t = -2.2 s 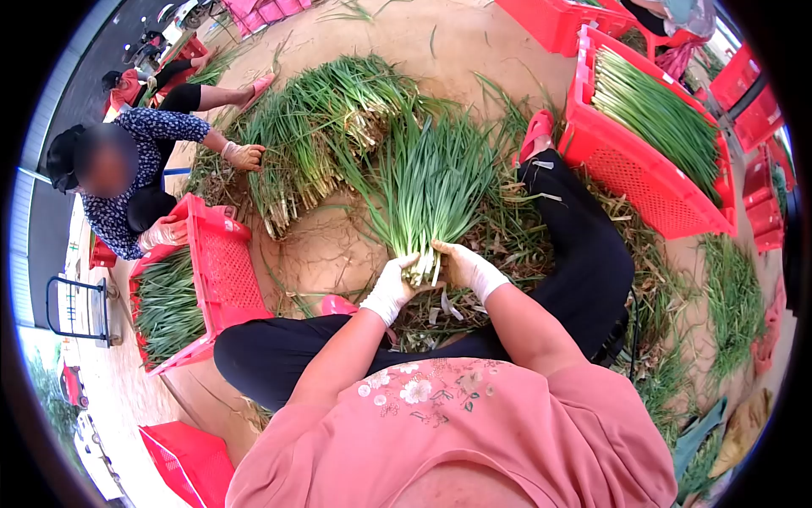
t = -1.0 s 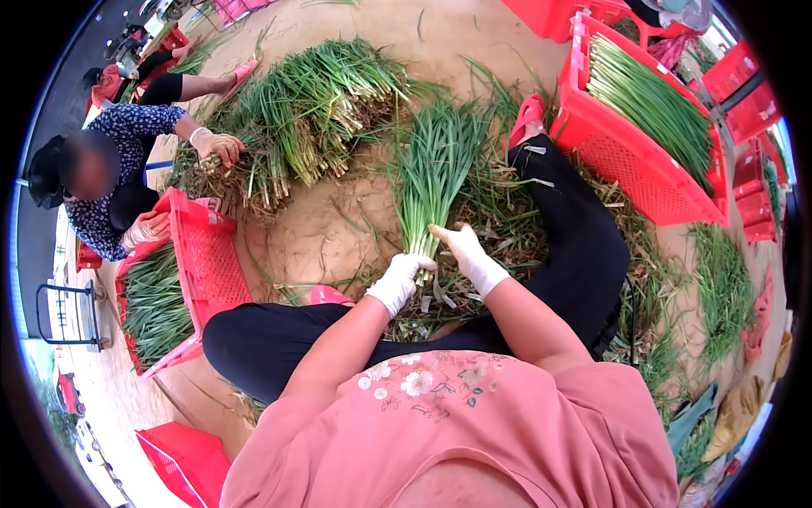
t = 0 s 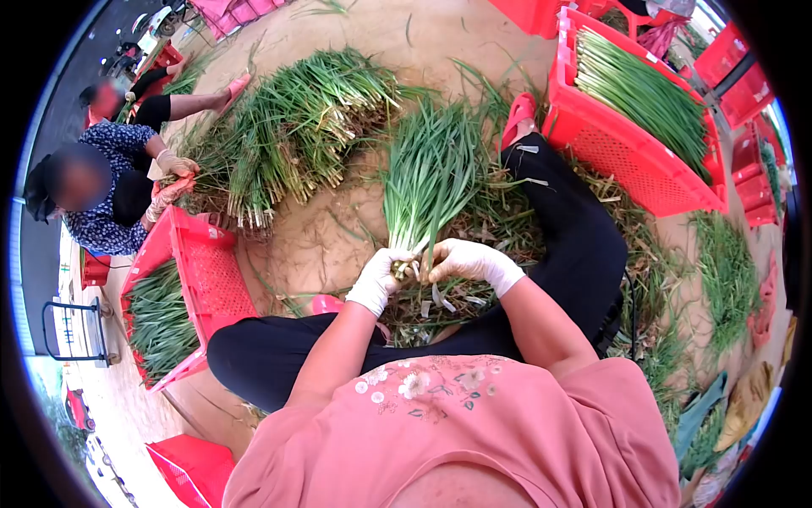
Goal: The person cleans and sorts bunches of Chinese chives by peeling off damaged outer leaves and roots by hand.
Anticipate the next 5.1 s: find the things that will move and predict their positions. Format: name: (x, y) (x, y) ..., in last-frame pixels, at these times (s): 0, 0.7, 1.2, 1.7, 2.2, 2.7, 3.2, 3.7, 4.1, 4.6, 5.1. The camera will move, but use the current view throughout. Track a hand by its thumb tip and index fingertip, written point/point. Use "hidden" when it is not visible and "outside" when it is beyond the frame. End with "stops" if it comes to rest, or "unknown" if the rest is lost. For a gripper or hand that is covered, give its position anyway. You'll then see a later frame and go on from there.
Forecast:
bunch of green Chinese chives: (426, 184) (436, 179) (407, 198) (301, 169) (271, 132) (312, 140) (295, 134) (438, 54) (427, 136) (425, 192) (381, 150)
left hand: (406, 255)/(416, 249) (422, 272)/(418, 260) (353, 287)/(365, 254) (171, 306)/(184, 226) (144, 214)/(143, 145) (153, 176)/(186, 104) (135, 179)/(161, 100) (296, 192)/(272, 108) (429, 241)/(386, 189) (402, 194)/(425, 202) (388, 162)/(409, 141)
right hand: (431, 282)/(424, 276) (410, 250)/(411, 243) (487, 165)/(510, 142) (494, 182)/(493, 183) (489, 126)/(489, 110) (371, 142)/(387, 128) (575, 124)/(575, 120) (399, 110)/(316, 100) (419, 183)/(407, 181) (429, 233)/(416, 234) (441, 200)/(444, 186)

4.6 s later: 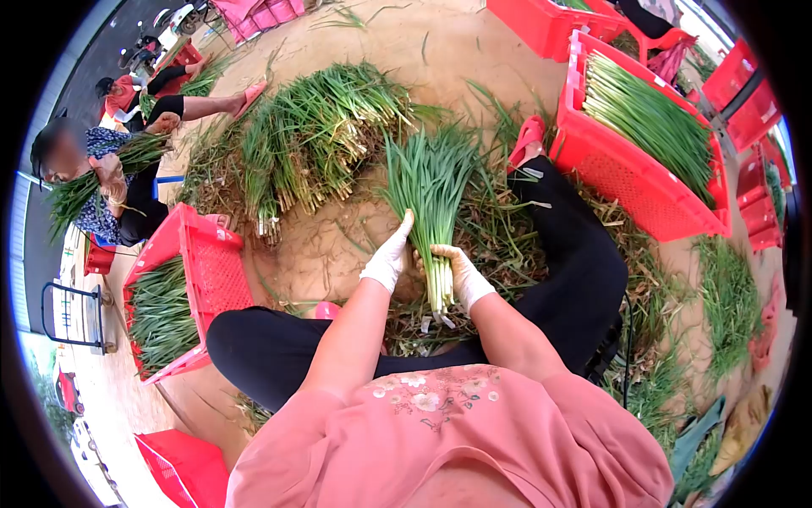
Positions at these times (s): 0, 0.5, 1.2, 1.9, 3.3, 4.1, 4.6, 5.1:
bunch of green Chinese chives: (431, 210) (391, 166) (334, 181) (292, 176) (325, 210) (330, 218) (338, 242) (329, 242)
left hand: (409, 210)/(431, 219) (397, 177)/(418, 159) (337, 179)/(341, 164) (325, 186)/(327, 174) (321, 201)/(324, 190) (332, 208)/(336, 197) (321, 240)/(334, 234) (320, 243)/(331, 234)
right hand: (434, 249)/(421, 250) (446, 217)/(450, 204) (452, 242)/(445, 237) (387, 232)/(401, 219) (480, 299)/(481, 292) (420, 223)/(414, 223) (449, 224)/(453, 210) (465, 222)/(463, 216)

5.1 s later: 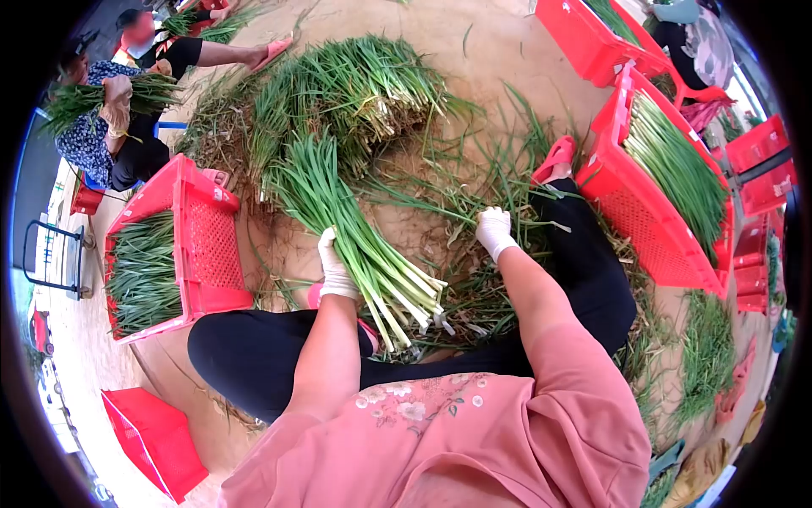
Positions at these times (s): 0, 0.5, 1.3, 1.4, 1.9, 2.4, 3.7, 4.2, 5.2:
bunch of green Chinese chives: (345, 229) (356, 233) (404, 174) (404, 172) (381, 155) (462, 184) (507, 223) (517, 223) (516, 196)
left hand: (336, 228)/(349, 220) (343, 228)/(362, 214) (417, 191)/(396, 163) (421, 184)/(387, 150) (408, 197)/(403, 183) (502, 116)/(503, 117) (433, 279)/(433, 280) (453, 286)/(451, 286) (329, 271)/(329, 260)
right hand: (483, 229)/(481, 222) (438, 272)/(437, 271) (397, 238)/(387, 215) (399, 235)/(391, 205) (409, 177)/(400, 179) (456, 191)/(438, 176) (535, 202)/(503, 163) (545, 208)/(506, 164) (561, 181)/(528, 138)

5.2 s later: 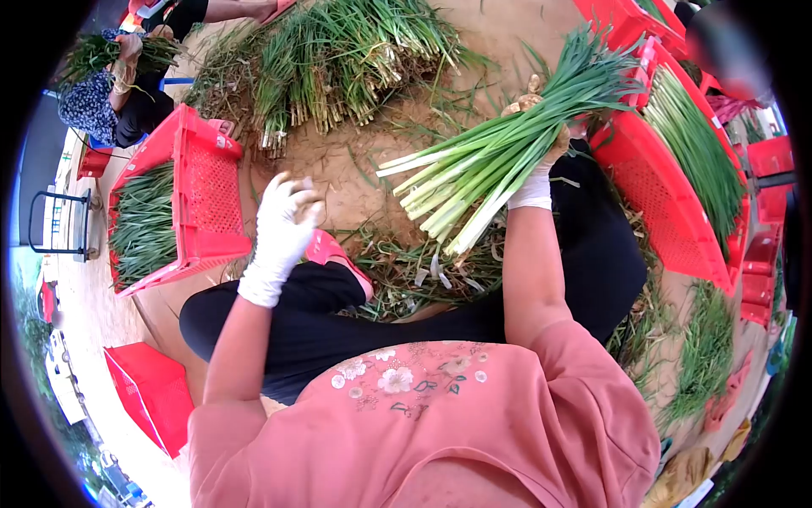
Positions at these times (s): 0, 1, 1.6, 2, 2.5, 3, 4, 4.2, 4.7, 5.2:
bunch of green Chinese chives: (520, 142) (515, 154) (468, 139) (459, 153) (445, 165) (449, 165) (452, 165) (452, 163) (456, 165) (444, 164)
left hand: (317, 209)/(317, 197) (313, 202)/(301, 196) (456, 245)/(446, 191) (432, 231)/(444, 218) (427, 224)/(444, 221) (436, 242)/(447, 232) (438, 244)/(441, 240) (426, 236)/(439, 228) (436, 247)/(445, 242) (431, 249)/(432, 238)
right hand: (570, 129)/(536, 84) (561, 137)/(523, 92) (471, 121)/(465, 119) (462, 136)/(453, 134) (441, 214)/(442, 224) (444, 235)/(446, 235) (453, 227)/(459, 227) (440, 234)/(443, 230) (418, 266)/(416, 264) (550, 105)/(540, 97)

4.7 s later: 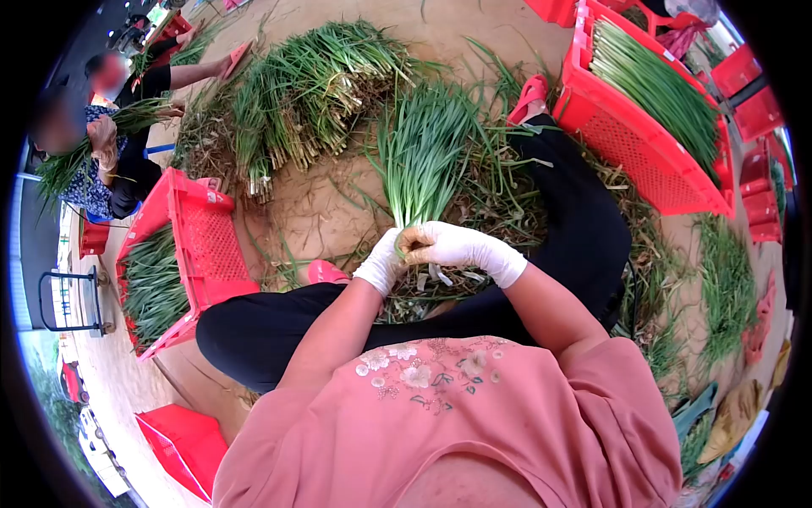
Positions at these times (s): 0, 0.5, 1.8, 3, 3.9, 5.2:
left hand: (424, 247)/(432, 240) (422, 250)/(421, 240) (402, 264)/(392, 236) (417, 234)/(420, 228) (410, 259)/(414, 238) (410, 256)/(413, 242)
right hand: (406, 264)/(405, 263) (486, 85)/(476, 81) (420, 154)/(423, 153) (425, 208)/(417, 206) (457, 141)/(460, 141) (422, 195)/(424, 200)

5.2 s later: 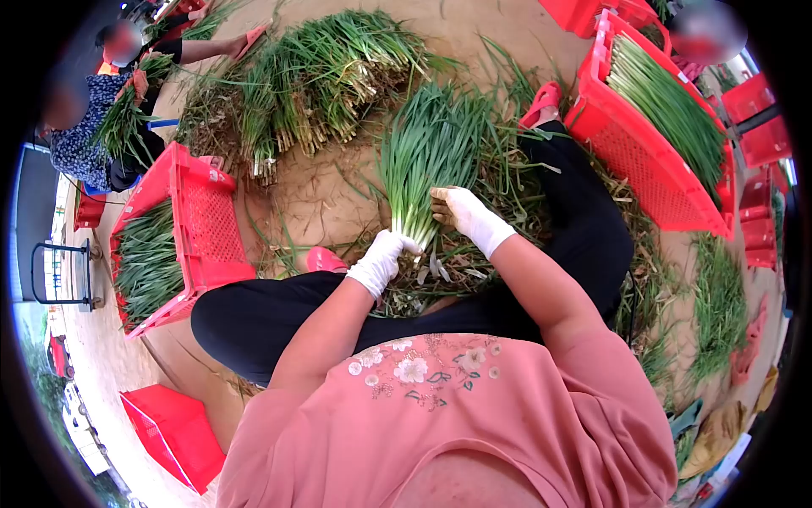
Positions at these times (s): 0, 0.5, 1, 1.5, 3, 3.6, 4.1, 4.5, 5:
left hand: (416, 249)/(419, 235) (419, 245)/(425, 231) (434, 249)/(438, 237) (436, 231)/(442, 224) (431, 239)/(424, 222) (415, 222)/(419, 212) (425, 235)/(422, 221) (424, 238)/(422, 224) (412, 220)/(417, 211)
right hand: (432, 190)/(434, 194) (427, 198)/(428, 204) (448, 204)/(449, 203) (446, 207)/(443, 209) (444, 212)/(441, 212) (420, 232)/(415, 226) (455, 194)/(455, 181) (460, 178)/(459, 175) (430, 196)/(421, 190)

